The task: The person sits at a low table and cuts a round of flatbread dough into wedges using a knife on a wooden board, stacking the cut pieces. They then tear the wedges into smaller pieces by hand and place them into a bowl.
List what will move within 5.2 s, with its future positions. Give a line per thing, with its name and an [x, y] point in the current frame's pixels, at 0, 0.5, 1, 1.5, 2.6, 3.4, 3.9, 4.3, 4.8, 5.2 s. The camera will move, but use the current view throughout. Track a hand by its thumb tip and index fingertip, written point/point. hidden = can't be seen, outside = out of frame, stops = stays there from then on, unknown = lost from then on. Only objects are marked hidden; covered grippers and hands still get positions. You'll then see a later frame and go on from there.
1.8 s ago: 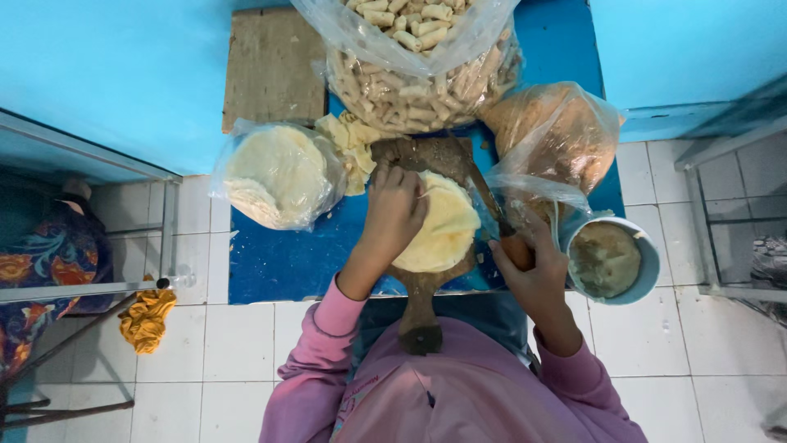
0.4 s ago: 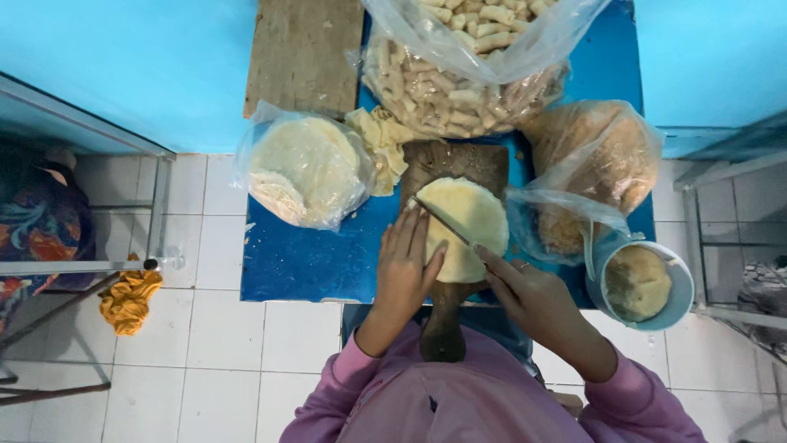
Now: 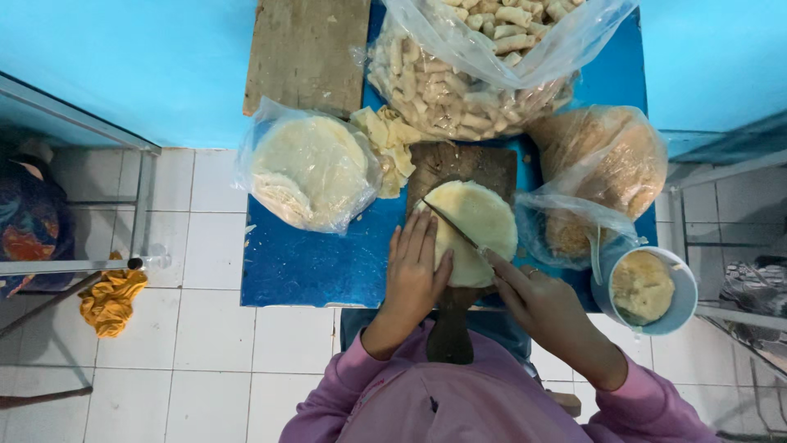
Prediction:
knife with wooden handle: [475, 245] [471, 243] [461, 237] [461, 239] [471, 249] [470, 246] [474, 248] [478, 249] [487, 262] [490, 261]
left hand: [449, 253]/[433, 218] [443, 249]/[429, 217] [440, 245]/[429, 216] [452, 255]/[436, 221] [449, 256]/[435, 225] [451, 261]/[449, 245] [454, 257]/[450, 239] stops
right hand: [501, 287]/[490, 252] [499, 286]/[487, 253] [487, 279]/[470, 241] [484, 281]/[471, 245] [497, 295]/[486, 254] [493, 290]/[482, 252] [499, 292]/[490, 256] [500, 294]/[492, 259] [518, 315]/[505, 274] [520, 313]/[507, 270]

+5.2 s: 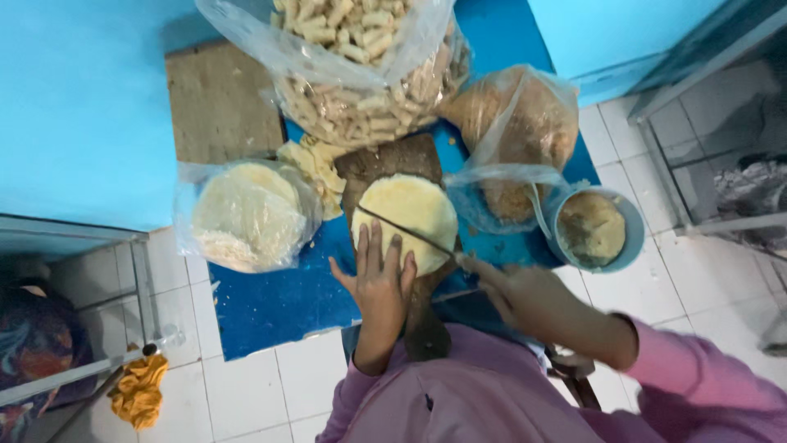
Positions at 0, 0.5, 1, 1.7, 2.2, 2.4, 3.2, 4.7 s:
knife with wooden handle: [445, 251] [446, 251] [449, 257] [434, 246] [440, 251] [430, 244] [454, 266] [497, 274]
left hand: [411, 255]/[399, 238] [409, 255]/[398, 237] [434, 275]/[427, 251] [430, 273]/[425, 251] [428, 273]/[425, 251] [429, 276]/[425, 251] [426, 276]/[423, 254] [432, 264]/[409, 236]
right hand: [487, 292]/[463, 255] [485, 292]/[465, 257] [487, 299]/[468, 264] [463, 279]/[447, 248] [472, 288]/[454, 255] [460, 280]/[439, 247] [492, 305]/[464, 266] [539, 313]/[517, 270]

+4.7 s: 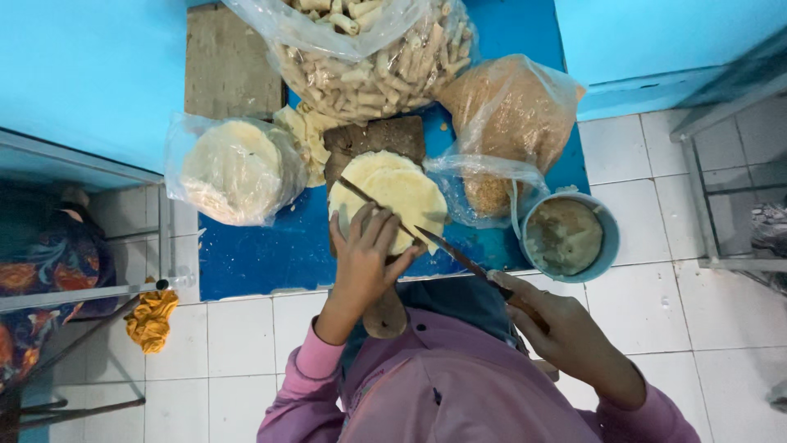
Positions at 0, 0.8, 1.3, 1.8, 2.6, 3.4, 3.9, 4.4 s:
knife with wooden handle: [477, 268] [475, 260] [460, 228] [458, 216] [452, 205] [466, 193] [442, 193] [442, 213]
half-round stack of dough sheets: [400, 191] [400, 191] [396, 191] [396, 188] [399, 187] [333, 167] [232, 153] [215, 160]
left hand: [415, 248]/[397, 217] [363, 230]/[347, 199] [380, 187]/[370, 168] [376, 162]/[364, 158] [387, 179]/[378, 148] [357, 176]/[348, 149] [236, 141]/[232, 114] [346, 192]/[346, 164]
right hand: [511, 314]/[497, 268] [494, 298]/[504, 248] [465, 270]/[498, 219] [458, 262]/[492, 215] [452, 248]/[488, 203] [462, 242]/[498, 195] [443, 240]/[478, 193] [432, 238]/[476, 190]

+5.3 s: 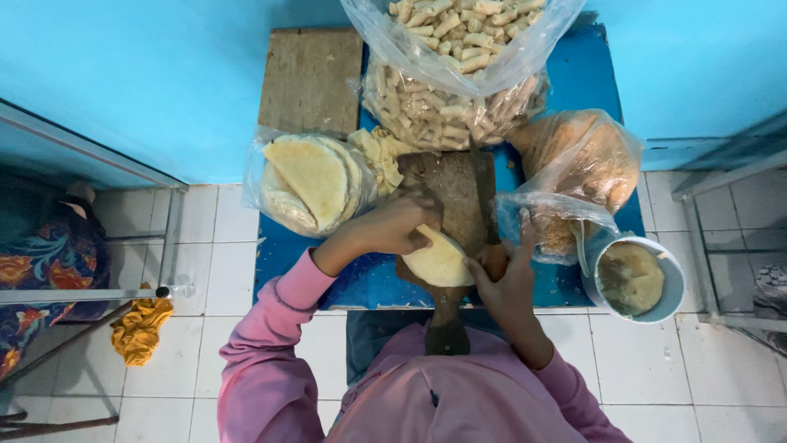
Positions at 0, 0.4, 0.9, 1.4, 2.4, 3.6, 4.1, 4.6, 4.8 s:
knife with wooden handle: [488, 219] [465, 207] [488, 176] [491, 236] [479, 267] [480, 269] [478, 260] [472, 256] [467, 248]
wedge stack of dough sheets: [424, 247] [426, 251] [439, 246] [448, 239] [426, 234] stops
wedge stack of dough sheets: [453, 269] [450, 267] [473, 241] [477, 228] stops
left hand: [425, 247]/[431, 231] [425, 256]/[437, 240] [440, 234]/[439, 228] [444, 240]/[446, 222] [459, 267]/[461, 242] [460, 270]/[463, 242] [459, 273]/[462, 244] [456, 276]/[459, 245] [454, 277]/[459, 245]
right hand: [468, 261]/[531, 218] [439, 273]/[502, 202] [481, 232]/[533, 167] [498, 285]/[508, 249] [487, 321]/[493, 277] [489, 327]/[493, 281] [485, 314]/[489, 269] [477, 305]/[481, 263] [474, 301]/[478, 254]

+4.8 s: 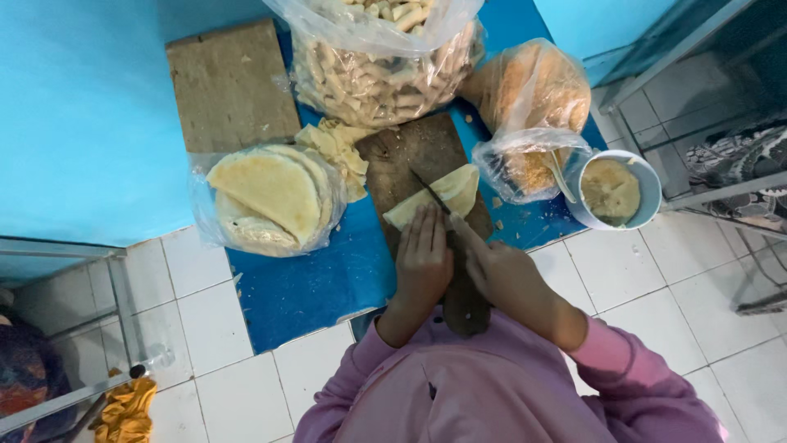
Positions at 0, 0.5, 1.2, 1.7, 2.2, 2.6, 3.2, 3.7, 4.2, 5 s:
knife with wooden handle: [448, 213] [452, 219] [452, 222] [474, 249] [511, 265] [502, 257] [503, 255] [498, 252] [496, 249] [496, 273]
wedge stack of dough sheets: [407, 212] [407, 212] [407, 212] [407, 212] [426, 208] [426, 225] [452, 185] [442, 185] [412, 174] [353, 155]
wedge stack of dough sheets: [459, 188] [459, 188] [459, 188] [459, 188] [459, 188] [459, 188] [459, 188] [453, 189] [420, 177] [355, 159]
left hand: [443, 246]/[438, 214] [443, 248]/[437, 215] [441, 250]/[435, 213] [431, 244]/[434, 211] [429, 215]/[406, 190] [419, 227]/[402, 209] [430, 178]/[415, 176] [436, 189]/[405, 174] [402, 177]/[385, 154] [425, 198]/[421, 174]
right hand: [471, 262]/[461, 216] [473, 261]/[463, 221] [470, 266]/[462, 224] [503, 301]/[491, 258] [550, 305]/[527, 267] [546, 295]/[511, 252] [543, 287]/[509, 249] [543, 285]/[510, 249] [538, 277]/[506, 240] [544, 293]/[503, 265]

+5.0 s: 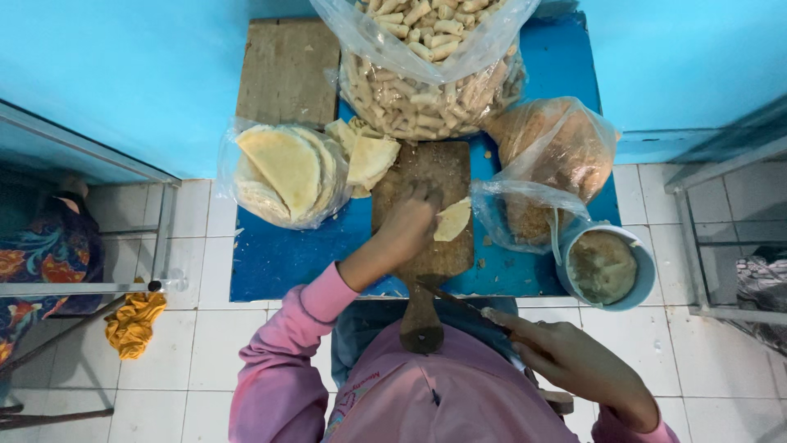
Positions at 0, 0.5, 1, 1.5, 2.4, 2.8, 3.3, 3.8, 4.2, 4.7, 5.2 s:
knife with wooden handle: [477, 311] [466, 306] [457, 299] [482, 270] [456, 160] [451, 192] [421, 211] [454, 179] [499, 193] [461, 205] [461, 208]
half-round stack of dough sheets: [284, 165] [284, 165] [292, 163] [274, 138] [406, 254] [405, 256] [408, 260] [419, 255] [408, 247] [398, 248] [403, 269]
left hand: [438, 220]/[440, 196] [323, 144]/[319, 129] [293, 151]/[257, 155] [291, 147]/[265, 141] [418, 252]/[401, 173] [425, 258]/[408, 180] [423, 253]/[402, 187] [437, 262]/[435, 243] [417, 255]/[416, 237] [402, 267]/[408, 246] [414, 279]/[413, 261]
right hand: [517, 347]/[486, 306] [505, 340]/[476, 304] [493, 332]/[469, 298] [496, 311]/[525, 234] [457, 216]/[468, 148] [439, 266]/[494, 177] [438, 278]/[493, 195] [459, 237]/[514, 159] [491, 248]/[563, 183] [467, 238]/[489, 198] [416, 317]/[420, 243]

